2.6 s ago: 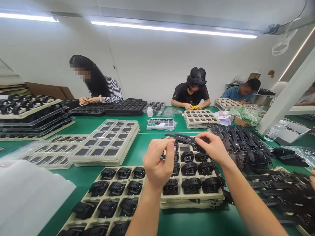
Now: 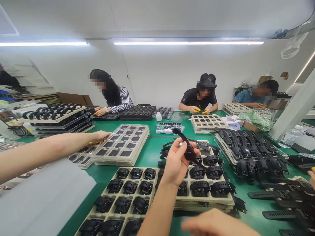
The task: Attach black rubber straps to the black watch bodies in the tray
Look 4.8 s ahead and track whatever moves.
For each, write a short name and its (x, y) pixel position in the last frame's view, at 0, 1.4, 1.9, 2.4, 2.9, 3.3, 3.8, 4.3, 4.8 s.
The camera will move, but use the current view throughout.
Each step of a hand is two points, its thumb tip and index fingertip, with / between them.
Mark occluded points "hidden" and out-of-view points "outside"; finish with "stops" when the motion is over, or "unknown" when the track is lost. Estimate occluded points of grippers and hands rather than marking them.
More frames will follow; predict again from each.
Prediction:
black smartwatch with rubber strap: (189, 152) (209, 154) (200, 151) (201, 150) (203, 158) (205, 173) (208, 176) (207, 171) (208, 171)
left hand: (188, 141)/(187, 143) (207, 158)/(208, 152) (194, 144)/(198, 142) (198, 149)/(201, 143) (208, 155)/(206, 150) (210, 155)/(209, 164) (213, 159)/(218, 168) stops

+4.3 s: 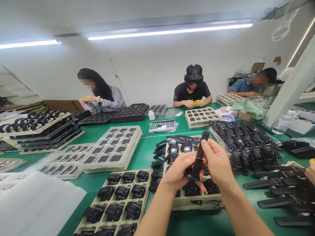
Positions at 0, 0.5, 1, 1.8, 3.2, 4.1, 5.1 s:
black smartwatch with rubber strap: (194, 172) (195, 172) (196, 153) (190, 153) (196, 149) (200, 156) (195, 154)
left hand: (199, 157)/(206, 163) (200, 158)/(207, 165) (197, 156)/(200, 146) (188, 151)/(192, 152) (193, 151)/(194, 144) (202, 161)/(201, 151) (198, 158)/(197, 149)
right hand: (202, 140)/(202, 153) (202, 139)/(203, 152) (200, 142)/(195, 147) (189, 159)/(182, 144) (198, 147)/(196, 147) (210, 146)/(205, 133) (201, 148)/(198, 154)

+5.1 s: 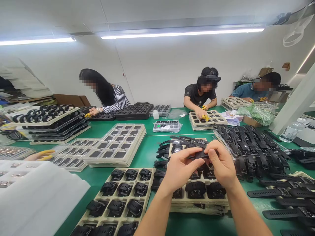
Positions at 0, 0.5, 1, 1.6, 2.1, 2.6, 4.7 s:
black smartwatch with rubber strap: (202, 155) (204, 153) (203, 149) (202, 152) (205, 155) (207, 155) (197, 137)
left hand: (205, 160)/(204, 151) (204, 157)/(201, 149) (201, 152)/(198, 143) (201, 153)/(200, 146) (200, 155)/(204, 150) (200, 160)/(205, 160) (186, 156)/(190, 163)
right hand: (208, 150)/(204, 156) (213, 146)/(208, 150) (209, 149)/(203, 147) (206, 149)/(199, 147) (200, 153)/(199, 151) (197, 155)/(199, 154) (202, 130)/(203, 131)

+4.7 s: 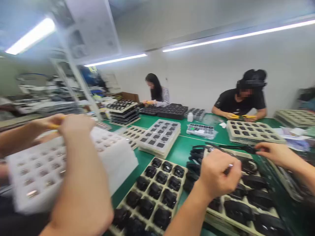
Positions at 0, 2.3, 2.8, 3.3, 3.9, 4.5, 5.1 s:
black smartwatch with rubber strap: hidden (261, 170) (266, 169) (265, 168) (262, 168) (262, 171) (263, 190)
right hand: (254, 142)/(255, 143) (259, 164)/(261, 156) (266, 161)/(265, 158) (271, 164)/(266, 153) (273, 173)/(265, 170) (276, 169)/(261, 157) (271, 167)/(271, 175)

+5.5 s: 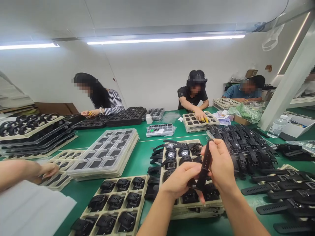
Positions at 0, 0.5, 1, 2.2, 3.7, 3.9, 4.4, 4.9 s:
black smartwatch with rubber strap: (198, 182) (201, 183) (195, 158) (181, 155) (195, 159) (196, 159) (194, 165) (195, 163)
left hand: (204, 167)/(212, 179) (207, 169)/(213, 181) (199, 163)/(202, 162) (174, 151)/(173, 148) (196, 163)/(195, 153) (196, 166)/(195, 154) (202, 176)/(195, 160) (203, 173)/(196, 158)
right hand: (208, 140)/(208, 146) (209, 139)/(209, 146) (203, 145)/(201, 143) (186, 165)/(182, 145) (200, 154)/(197, 140) (201, 153)/(195, 144) unknown

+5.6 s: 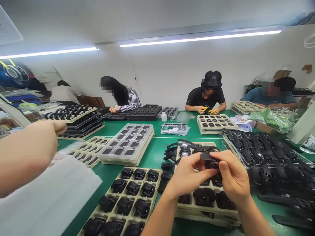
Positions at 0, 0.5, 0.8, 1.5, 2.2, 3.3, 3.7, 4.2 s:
black smartwatch with rubber strap: (211, 161) (217, 166) (215, 166) (214, 161) (213, 157) (219, 161) (219, 156) (194, 152)
left hand: (217, 172)/(217, 164) (218, 173)/(216, 162) (215, 171)/(216, 162) (216, 164)/(213, 156) (213, 162)/(210, 153) (212, 161)/(216, 156) (210, 166)/(219, 159) (181, 150)/(187, 150)
right hand: (219, 164)/(210, 154) (229, 161)/(221, 164) (222, 159)/(217, 165) (217, 159)/(211, 156) (216, 160)/(213, 156) (216, 156)/(213, 153) (211, 157)/(214, 152) (225, 145)/(227, 144)

